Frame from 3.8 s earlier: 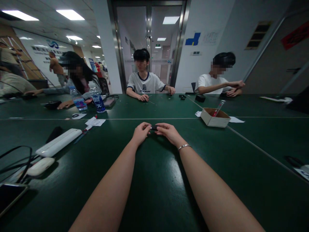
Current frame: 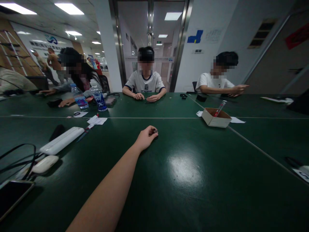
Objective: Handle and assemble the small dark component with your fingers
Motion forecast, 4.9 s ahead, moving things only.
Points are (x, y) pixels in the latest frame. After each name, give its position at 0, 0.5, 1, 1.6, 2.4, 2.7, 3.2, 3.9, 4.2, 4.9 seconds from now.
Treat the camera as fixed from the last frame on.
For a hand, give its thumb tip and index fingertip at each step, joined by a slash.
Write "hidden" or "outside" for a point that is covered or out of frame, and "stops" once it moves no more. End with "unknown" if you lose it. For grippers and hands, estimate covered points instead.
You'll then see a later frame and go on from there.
left hand: (157, 134)/(157, 132) (156, 131)/(155, 129) (153, 127)/(152, 125) (151, 126)/(149, 128) (148, 124)/(147, 132) (147, 123)/(146, 134) (146, 123)/(146, 134) (146, 124)/(146, 134) (148, 124)/(146, 133) (151, 127)/(150, 125)

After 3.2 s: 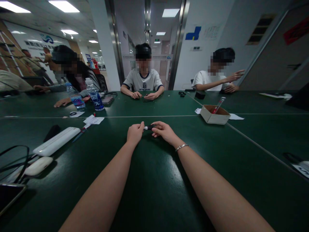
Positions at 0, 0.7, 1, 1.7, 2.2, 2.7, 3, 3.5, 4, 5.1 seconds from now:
left hand: (143, 122)/(143, 132) (143, 122)/(143, 133) (145, 122)/(144, 131) (149, 125)/(147, 124) (146, 125)/(147, 122) (147, 126)/(148, 123) stops

